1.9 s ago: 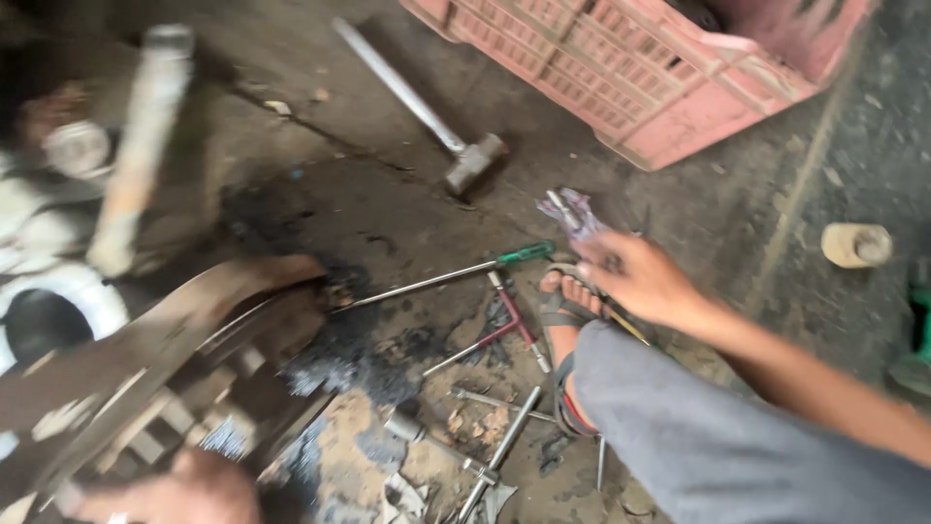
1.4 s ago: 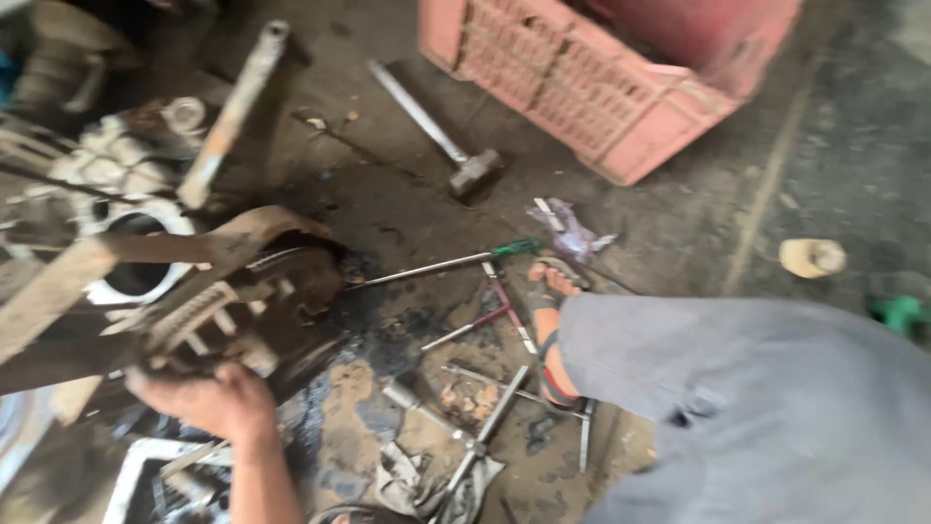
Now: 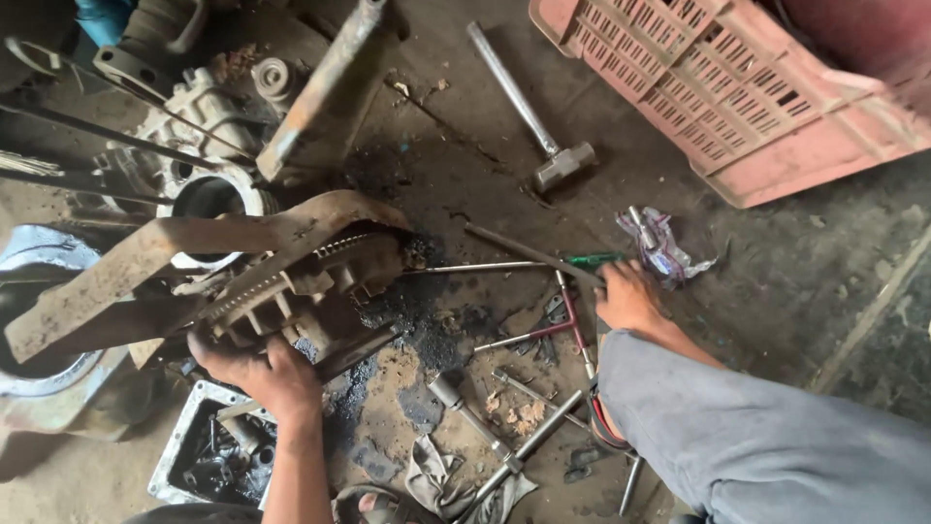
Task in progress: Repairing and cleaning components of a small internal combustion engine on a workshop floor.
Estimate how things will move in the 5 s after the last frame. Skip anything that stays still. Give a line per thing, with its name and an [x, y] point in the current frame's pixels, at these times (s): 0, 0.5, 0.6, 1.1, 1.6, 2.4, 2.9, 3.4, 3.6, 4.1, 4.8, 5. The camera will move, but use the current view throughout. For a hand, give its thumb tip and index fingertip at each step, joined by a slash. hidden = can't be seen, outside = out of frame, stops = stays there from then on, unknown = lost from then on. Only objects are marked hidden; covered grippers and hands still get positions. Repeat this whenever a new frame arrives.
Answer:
long metal pry rod: [541, 256] [555, 266] [561, 272] [526, 298] [431, 396] [195, 362] [162, 320] [227, 274] [235, 283] [248, 284] [263, 312] [375, 292]
rusty finned flywheel with pulley: [303, 298] [304, 304] [307, 299] [298, 296] [289, 312] [283, 329] [285, 329] [282, 334] [281, 340] [276, 339] [289, 309] [297, 312]
left hand: [280, 335]/[197, 318] [287, 323]/[199, 322] [285, 323]/[197, 324] [279, 329]/[186, 338] [281, 327]/[184, 339] [275, 370]/[191, 337] [275, 373]/[195, 335] [275, 379]/[189, 344] [274, 386]/[187, 348] [273, 393]/[184, 360] [314, 407]/[295, 364] [333, 394]/[308, 367]
right hand: [597, 291]/[601, 274] [605, 283]/[619, 284] [622, 286]/[637, 285] [606, 349]/[634, 353] [515, 460]/[531, 461] [261, 284]/[271, 262] [141, 228]/[133, 196] [227, 217]/[188, 153] [241, 214]/[215, 173] [261, 232]/[235, 182] [294, 266]/[302, 197] [433, 253]/[462, 163]

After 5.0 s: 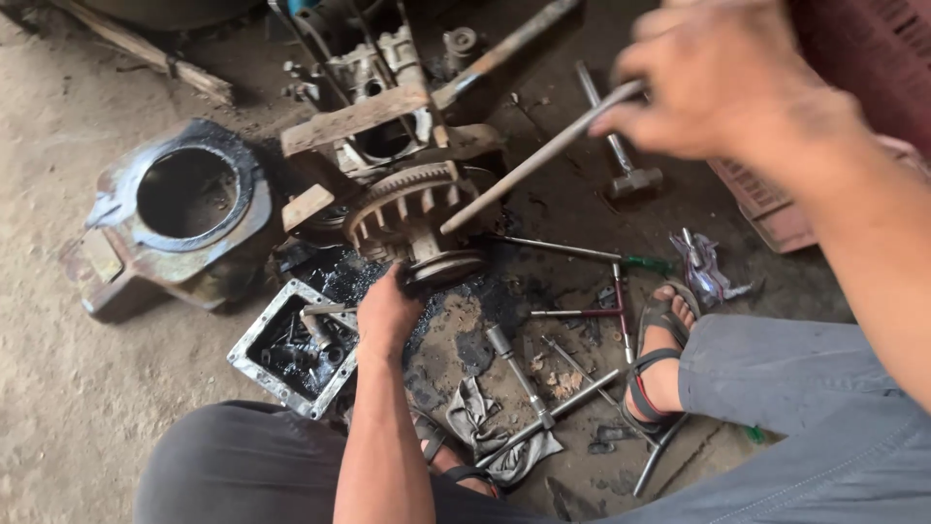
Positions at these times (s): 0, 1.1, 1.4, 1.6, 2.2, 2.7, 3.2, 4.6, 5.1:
long metal pry rod: [541, 157] [555, 252] [550, 212] [561, 180] [548, 187] [548, 214] [530, 214] [535, 192] [535, 192]
left hand: [424, 291]/[407, 268] [450, 254]/[407, 244] [445, 254]/[405, 247] [443, 255]/[402, 247] [464, 273]/[429, 255] [420, 292]/[411, 271] [421, 277]/[413, 266] [416, 327]/[397, 316] [464, 383]/[452, 388]
right hand: [598, 129]/[634, 75] [626, 255]/[634, 276] [605, 190]/[616, 201] [605, 149]/[616, 158] [589, 142]/[597, 154] [590, 186]/[606, 178] [563, 192]/[577, 188] [540, 232]/[559, 231] [518, 352]/[526, 362]

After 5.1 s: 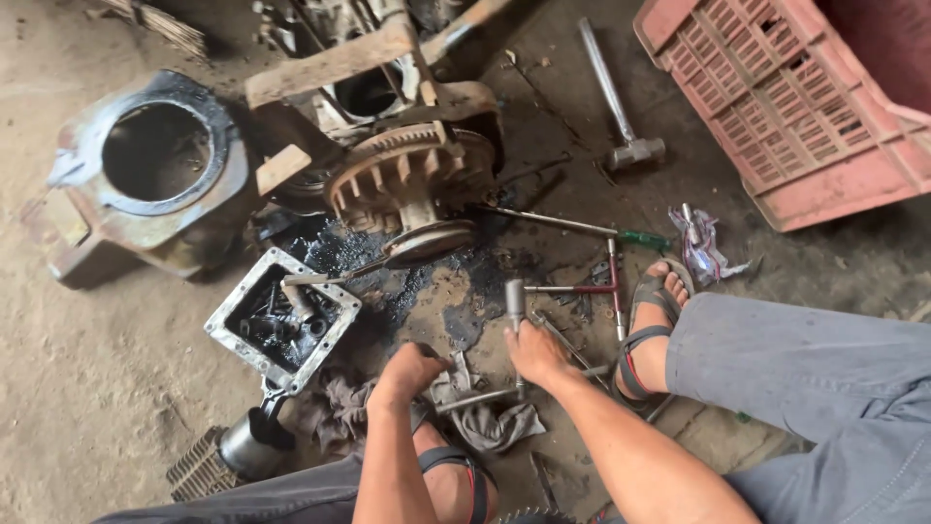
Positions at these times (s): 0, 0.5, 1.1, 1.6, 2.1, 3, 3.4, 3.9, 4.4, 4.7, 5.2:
long metal pry rod: [529, 170] [529, 170] [529, 170] [505, 197] [500, 196] [501, 195] [501, 195] [512, 196] [511, 186] [506, 191] [512, 178]
large steel T-handle socket wrench: [519, 354] [487, 332] [437, 343] [434, 349] [425, 354] [439, 330] [442, 330] [428, 338] [432, 345] [437, 347] [446, 359]
left hand: [451, 366]/[439, 370] [421, 328]/[447, 336] [422, 345]/[437, 351] [419, 356]/[430, 356] [406, 362]/[422, 363] [432, 335]/[440, 335] [433, 337]/[442, 337] [419, 353]/[428, 350] [425, 353]/[434, 352] [434, 357]/[439, 358] [446, 375]/[451, 377]
right hand: [506, 335]/[515, 345] [484, 298]/[479, 312] [523, 228]/[534, 200] [521, 231]/[522, 178] [521, 225]/[522, 178] [509, 303]/[512, 307] [514, 276]/[518, 278] [543, 196]/[538, 152] [547, 197]/[541, 190] [530, 206]/[532, 187] [527, 207]/[541, 192]

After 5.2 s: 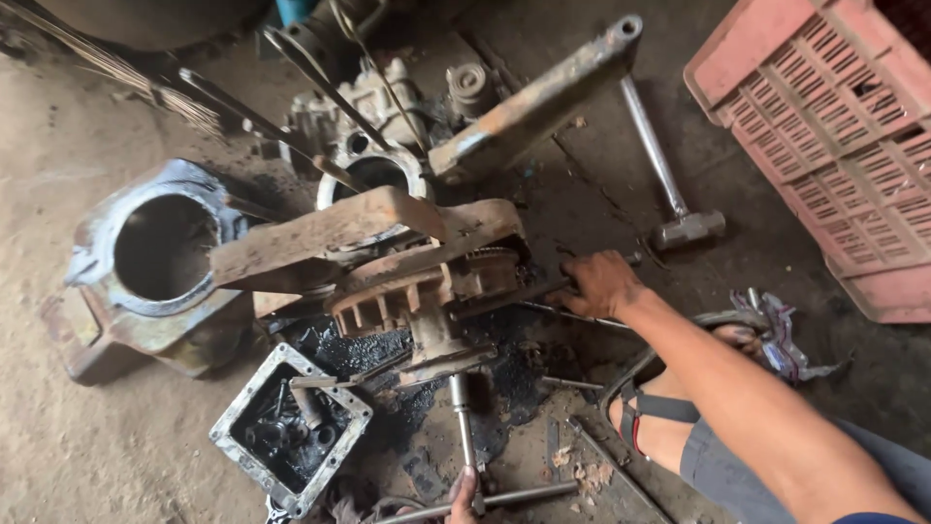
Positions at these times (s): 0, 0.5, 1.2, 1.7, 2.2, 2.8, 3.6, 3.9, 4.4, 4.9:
long metal pry rod: [541, 288] [548, 279] [541, 279] [553, 256] [554, 259] [555, 257] [591, 422] [532, 437] [531, 430] [587, 486]
left hand: [466, 471]/[472, 468] [461, 468]/[465, 474] [464, 470]/[469, 476] [460, 469]/[468, 479] [398, 419]/[349, 443] [397, 356]/[381, 355] [479, 449]/[473, 417] [538, 485]/[506, 442] [534, 478]/[521, 468] [543, 492]/[526, 493]
right hand: [558, 301]/[574, 278] [567, 293]/[573, 258] [542, 295]/[560, 270] [561, 272]/[583, 264] [549, 277]/[583, 273] [548, 263]/[579, 284] [585, 434]/[574, 383] outside/[648, 464] outside unknown

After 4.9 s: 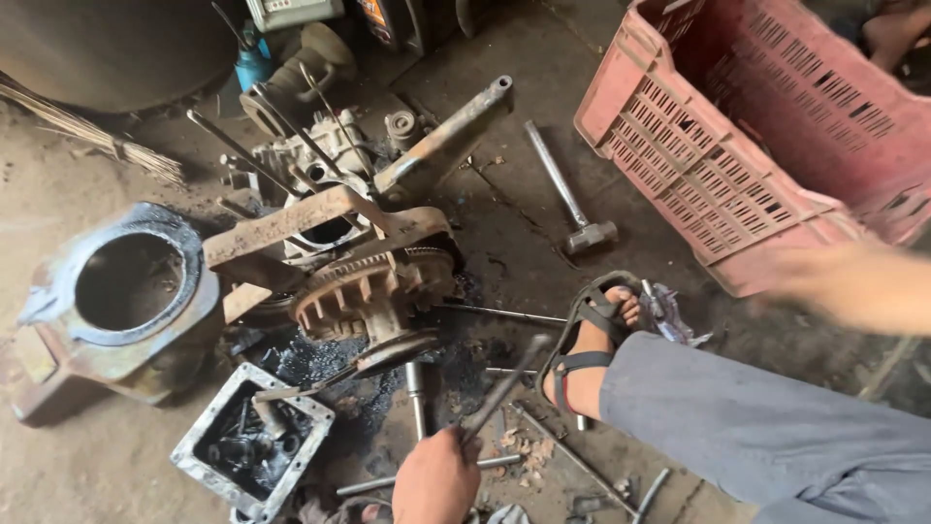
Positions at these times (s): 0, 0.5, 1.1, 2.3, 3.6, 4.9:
long metal pry rod: [495, 397] [482, 327] [460, 275] [460, 270] [470, 302] [474, 292]
rusty finned flywheel with pulley: [375, 298] [375, 298] [376, 282] [364, 299] [360, 318] [366, 321]
left hand: [475, 436]/[463, 443] [456, 345]/[443, 342] [375, 311]/[357, 305] [361, 312]/[354, 328] [372, 345]/[358, 352] [389, 333]/[360, 348]

